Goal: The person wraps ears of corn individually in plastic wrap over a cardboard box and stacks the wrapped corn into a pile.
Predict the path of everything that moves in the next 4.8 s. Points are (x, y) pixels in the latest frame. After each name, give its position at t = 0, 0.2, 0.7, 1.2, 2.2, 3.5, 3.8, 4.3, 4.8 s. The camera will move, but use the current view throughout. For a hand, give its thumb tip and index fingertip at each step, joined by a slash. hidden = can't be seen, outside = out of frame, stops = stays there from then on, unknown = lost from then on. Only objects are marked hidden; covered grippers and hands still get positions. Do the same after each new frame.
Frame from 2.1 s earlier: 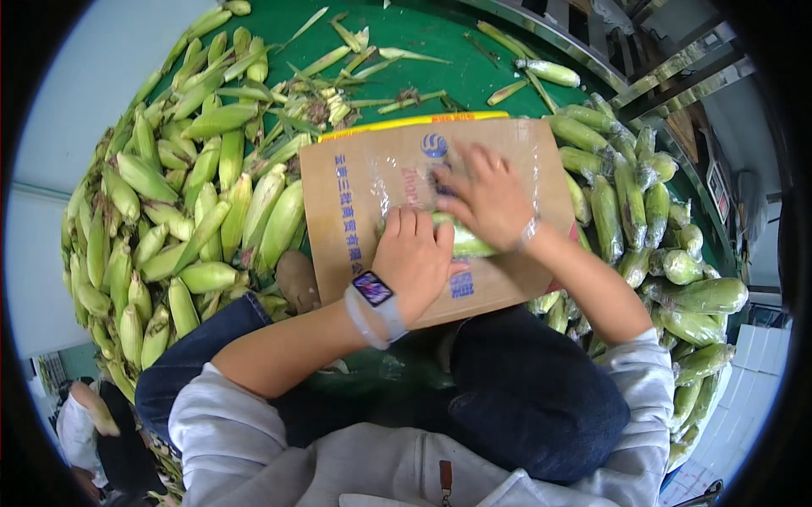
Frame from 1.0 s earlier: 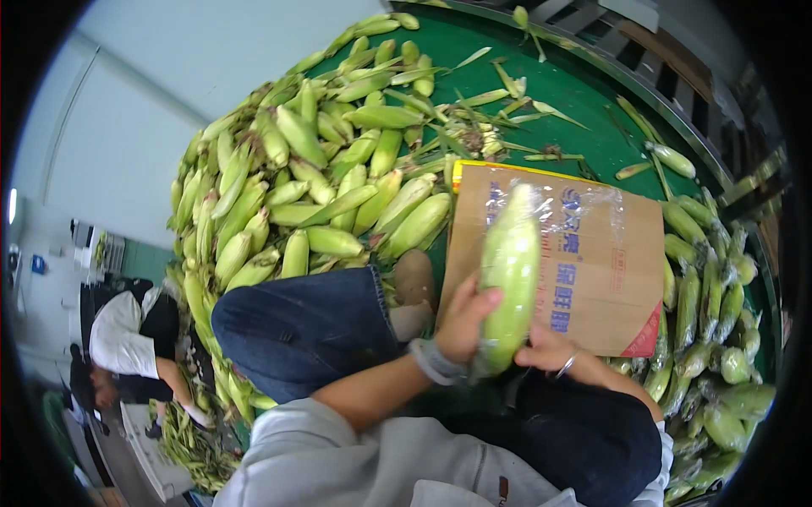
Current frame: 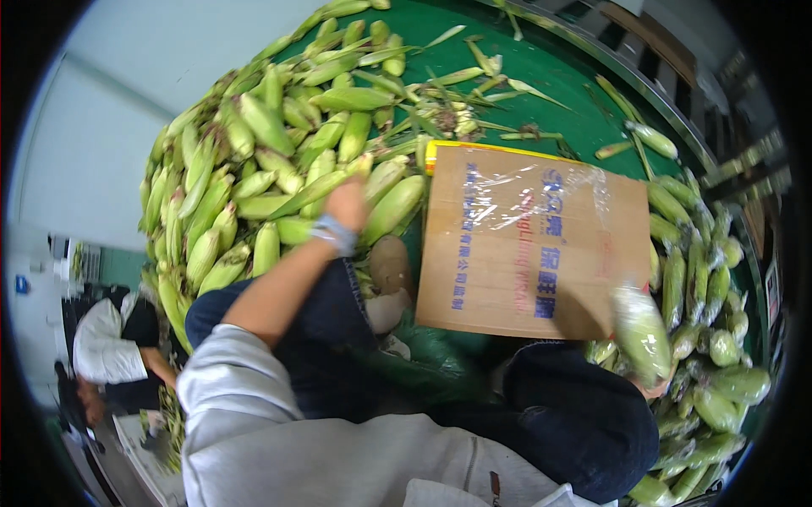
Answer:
ear of corn in green husk: (641, 335) (723, 405) stops
ear of corn in green husk: (297, 231) (303, 239) (572, 142) (589, 182) (552, 263) (504, 263) (572, 324) hidden hidden
ear of corn in green husk: (393, 209) (393, 209) (393, 209) (393, 209) (393, 209) (393, 209) (393, 209) (406, 197) (524, 140)
left hand: (361, 212)/(364, 200) (292, 249)/(296, 222) (521, 167)/(519, 114) (537, 222)/(549, 193) (544, 328)/(543, 288) (487, 219)/(459, 200) (500, 227)/(496, 228) (398, 219)/(381, 193) (510, 171)/(517, 115)
right hand: (655, 356)/(659, 354) (655, 387)/(657, 381) (589, 217)/(603, 226) (556, 203)/(562, 155) (549, 248)/(549, 213) (523, 294)/(534, 260) (624, 303)/(637, 299) (695, 341)/(702, 328) (605, 257)/(601, 268)

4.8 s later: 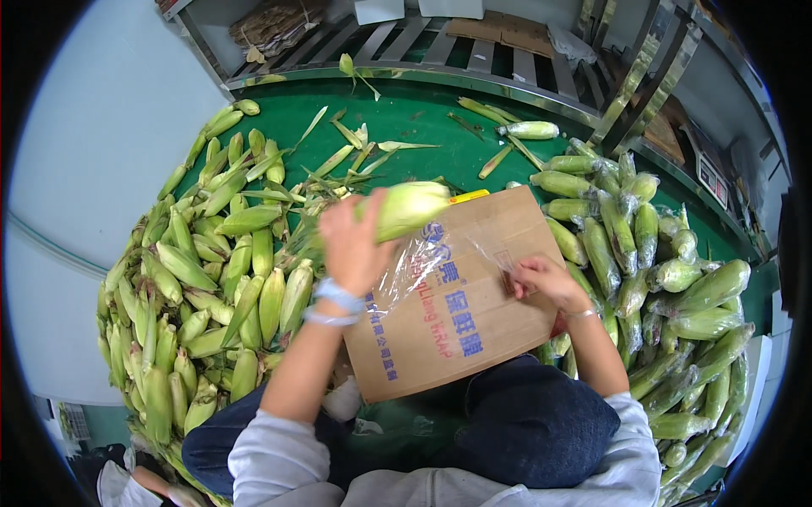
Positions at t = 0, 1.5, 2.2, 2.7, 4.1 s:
ear of corn in green husk: (391, 213) (460, 298) (419, 412) (393, 317) hidden
ear of corn in pale green husk: (296, 298) (296, 298) (296, 298) (296, 298) (442, 229)
left hand: (392, 242)/(377, 194) (498, 305)/(486, 278) (397, 425)/(417, 401) (391, 343)/(347, 292) (404, 259)/(400, 214)
right hand: (516, 272)/(517, 282) (470, 247)/(463, 218) (490, 236)/(495, 230) (422, 385)/(397, 355) (555, 242)/(549, 247)

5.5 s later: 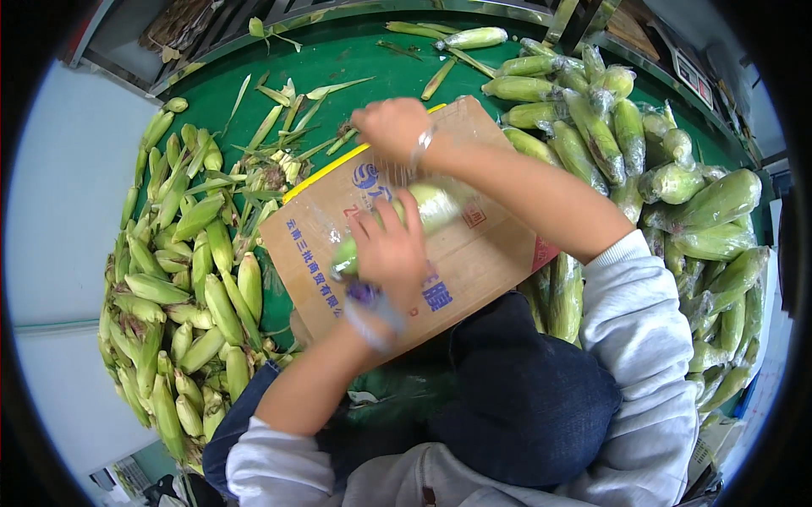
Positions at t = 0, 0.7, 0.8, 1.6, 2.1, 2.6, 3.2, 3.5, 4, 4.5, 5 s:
ear of corn in pale green husk: (403, 223) (337, 391) (324, 353) (543, 302) hidden hidden hidden hidden hidden hidden hidden
ear of corn in green husk: (222, 308) (222, 308) (222, 308) (222, 308) (217, 290) (371, 177) (371, 196) (421, 333) (380, 194) (328, 386) (356, 304)
left hand: (429, 264)/(400, 203) (311, 393)/(358, 367) (305, 368)/(340, 334) (321, 255)/(335, 251) (229, 311)/(207, 301) (363, 211)/(341, 163) (327, 279)/(314, 285) (390, 372)/(384, 367) (424, 209)/(399, 171) (316, 383)/(355, 352) (296, 293)/(287, 300)
right hand: (374, 146)/(368, 132) (406, 224)/(402, 195) (389, 323)/(373, 293) (552, 204)/(564, 219) (513, 211)/(534, 191) (523, 142)/(510, 144) (402, 215)/(375, 175) (446, 330)/(417, 299) (409, 143)/(406, 130) (413, 194)/(409, 171) (418, 283)/(410, 254)

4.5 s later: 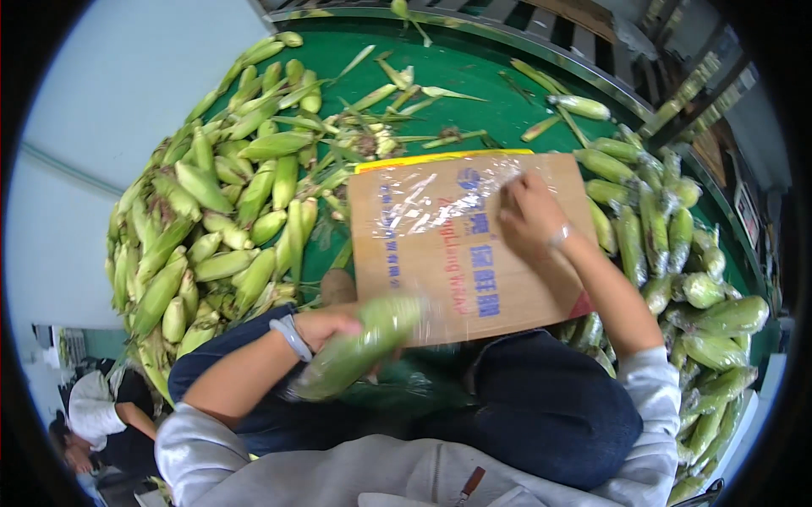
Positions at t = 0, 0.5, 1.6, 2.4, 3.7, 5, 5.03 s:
ear of corn in green husk: (359, 347) (419, 282) hidden hidden hidden hidden hidden
ear of corn in yellow-green husk: (306, 222) (306, 222) (282, 163) (466, 177) (457, 347) (614, 361) (627, 378)
left hand: (358, 338)/(399, 326) (392, 247)/(374, 250) (303, 192)/(285, 177) (419, 222)/(409, 214) (422, 359)/(446, 332) (359, 234)/(352, 227) (341, 222)/(327, 207)
right hand: (498, 217)/(502, 196) (482, 288)/(489, 260) (542, 207)/(563, 212) (482, 200)/(481, 156) (505, 176)/(502, 169) (606, 305)/(630, 295) (620, 318)/(643, 309)

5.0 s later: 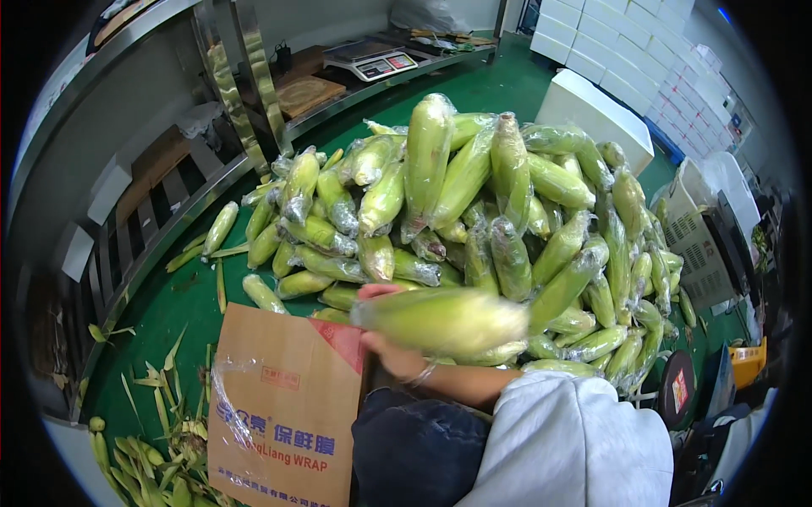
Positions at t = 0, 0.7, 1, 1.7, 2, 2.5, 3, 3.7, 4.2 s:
ear of corn in yellow-green husk: (441, 321) (443, 300) (443, 300) (443, 300) (443, 300) (443, 300) (443, 300) hidden hidden
ear of corn in green husk: hidden hidden hidden (217, 402) (239, 400) (234, 416) (283, 459) outside outside
left hand: (240, 506)/(229, 505) (231, 483)/(214, 483) (238, 497)/(221, 498) (232, 418)/(199, 409) (248, 415)/(223, 391) (268, 502)/(268, 506) (302, 445)/(261, 443) outside/(382, 498) outside
right hand: (361, 333)/(369, 292) (293, 361)/(288, 339) (294, 389)/(284, 363) (263, 365)/(274, 360) (219, 391)/(213, 384) (251, 414)/(222, 404) (225, 426)/(220, 418) (240, 339)/(233, 333) outside/(338, 502)

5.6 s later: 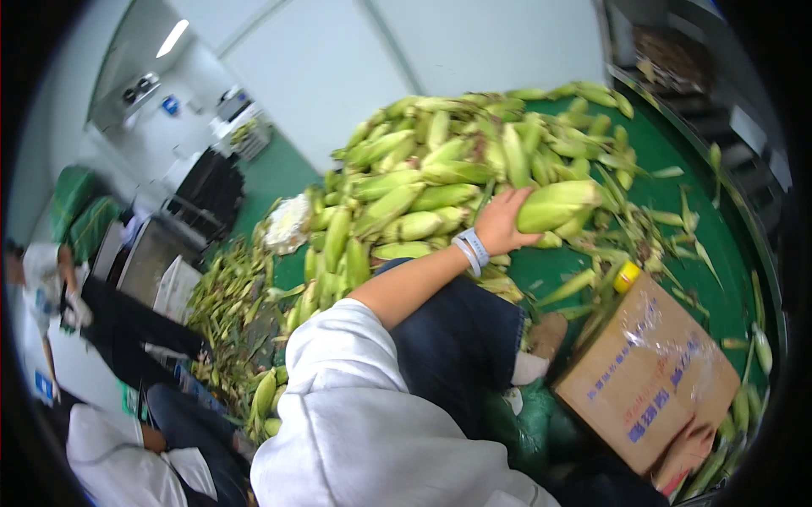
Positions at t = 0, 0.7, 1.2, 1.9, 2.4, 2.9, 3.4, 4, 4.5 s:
large ear of corn in green husk: (553, 207) (704, 325) (699, 338) (632, 416) (683, 349) (581, 429) (630, 334) hidden outside
ear of corn in light green husk: hidden hidden hidden hidden hidden hidden (419, 227) (419, 227) (452, 194)
left hand: (540, 238)/(531, 188) (668, 328)/(689, 297) (656, 338)/(680, 314) (593, 396)/(588, 400) (655, 385)/(694, 347) (559, 427)/(582, 424) (629, 345)/(641, 324) (531, 240)/(512, 231) (450, 212)/(446, 174)
right hand: (701, 420)/(719, 421) (685, 395)/(683, 404) (664, 350)/(693, 317) (614, 450)/(635, 412) (707, 320)/(718, 315) (702, 342)/(704, 336) (611, 388)/(592, 371) (683, 473)/(699, 474) (679, 397)/(689, 410)

